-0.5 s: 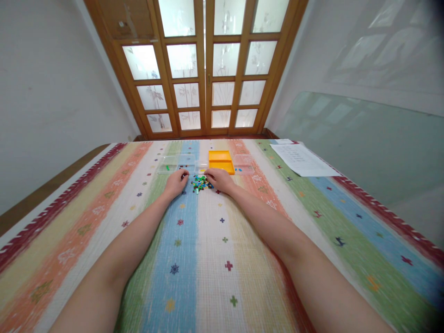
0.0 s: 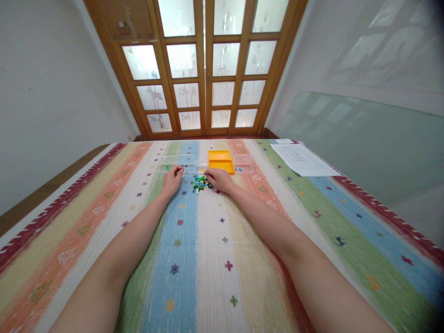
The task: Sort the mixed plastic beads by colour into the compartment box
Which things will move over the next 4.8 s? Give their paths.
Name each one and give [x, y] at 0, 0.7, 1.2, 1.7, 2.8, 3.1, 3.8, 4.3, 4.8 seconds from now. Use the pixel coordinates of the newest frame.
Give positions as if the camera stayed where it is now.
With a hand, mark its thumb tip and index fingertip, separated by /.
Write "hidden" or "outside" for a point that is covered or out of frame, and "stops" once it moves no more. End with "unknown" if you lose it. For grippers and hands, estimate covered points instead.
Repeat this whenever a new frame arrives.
left hand: [182, 171]/[184, 171] [174, 169]/[175, 164] [180, 172]/[182, 166] [198, 194]/[202, 187] [196, 185]/[199, 185] [191, 176]/[194, 177] [184, 173]/[186, 171] [182, 172]/[184, 170] [179, 170]/[182, 167]

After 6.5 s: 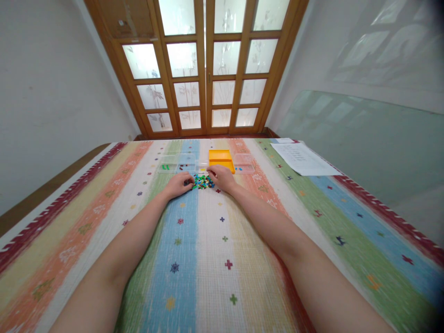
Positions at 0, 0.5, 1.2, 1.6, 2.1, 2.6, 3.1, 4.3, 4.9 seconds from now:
green plastic bead: hidden [184, 173] [164, 166] hidden hidden hidden hidden hidden hidden
left hand: [192, 185]/[195, 185] [185, 173]/[186, 173] [163, 164]/[164, 163] [182, 174]/[185, 171] [191, 183]/[193, 182] [186, 177]/[187, 176] [181, 171]/[184, 168] [206, 191]/[208, 192] [201, 183]/[206, 183]
right hand: [209, 173]/[207, 173] [210, 173]/[207, 173] [209, 173]/[206, 173] [209, 173]/[206, 173] [209, 173]/[206, 173] [208, 175]/[206, 175] [208, 178]/[207, 179] [215, 179]/[213, 181] [215, 179]/[214, 181]

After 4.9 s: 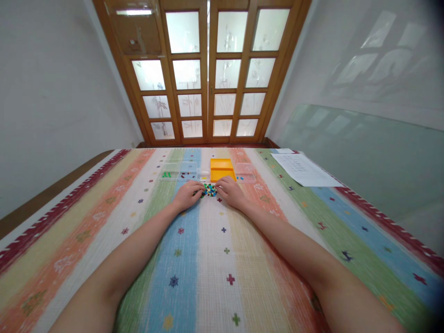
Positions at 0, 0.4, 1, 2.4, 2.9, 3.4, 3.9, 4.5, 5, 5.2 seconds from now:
left hand: [202, 191]/[207, 191] [175, 176]/[178, 171] unknown

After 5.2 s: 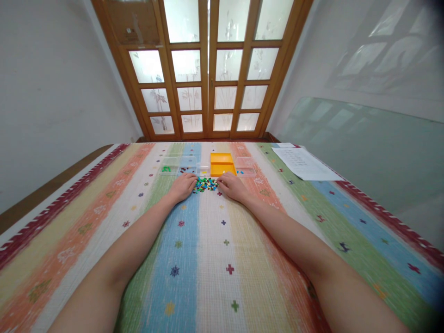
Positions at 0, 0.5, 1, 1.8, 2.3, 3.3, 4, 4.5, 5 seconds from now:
left hand: [197, 181]/[200, 181] [185, 172]/[189, 171] [178, 169]/[184, 168] [197, 182]/[202, 178] [196, 179]/[200, 176] [187, 186]/[188, 186] [183, 178]/[183, 179] [169, 169]/[169, 168] [169, 169]/[168, 163]

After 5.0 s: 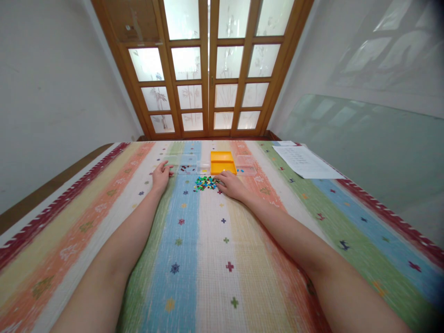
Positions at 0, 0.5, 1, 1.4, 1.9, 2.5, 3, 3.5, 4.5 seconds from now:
blue plastic bead: hidden hidden hidden hidden hidden hidden [221, 178] [232, 168] hidden
left hand: [169, 167]/[168, 161] [179, 171]/[182, 167] [192, 179]/[197, 178] [194, 180]/[199, 178] stops
right hand: [218, 184]/[214, 181] [217, 185]/[213, 184] [217, 184]/[216, 183] [219, 184]/[217, 184] [218, 184]/[215, 183] [217, 183]/[217, 183] [222, 180]/[220, 181] [233, 171]/[231, 169] [230, 187]/[229, 188]

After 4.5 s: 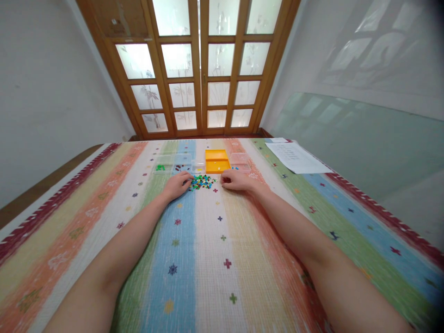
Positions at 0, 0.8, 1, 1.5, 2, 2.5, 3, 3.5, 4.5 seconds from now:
left hand: [191, 181]/[196, 180] [211, 199]/[219, 192] [213, 200]/[220, 195] [211, 196]/[220, 192] [200, 184]/[206, 180] [208, 194]/[214, 190] [207, 188]/[214, 180] [209, 187]/[215, 177] [211, 196]/[218, 193]
right hand: [225, 184]/[224, 186] [221, 174]/[219, 177] [221, 174]/[220, 177] [221, 174]/[219, 177] [220, 174]/[219, 177] [220, 176]/[219, 178] [215, 182]/[215, 182] [215, 180]/[214, 179] [236, 165]/[234, 166]

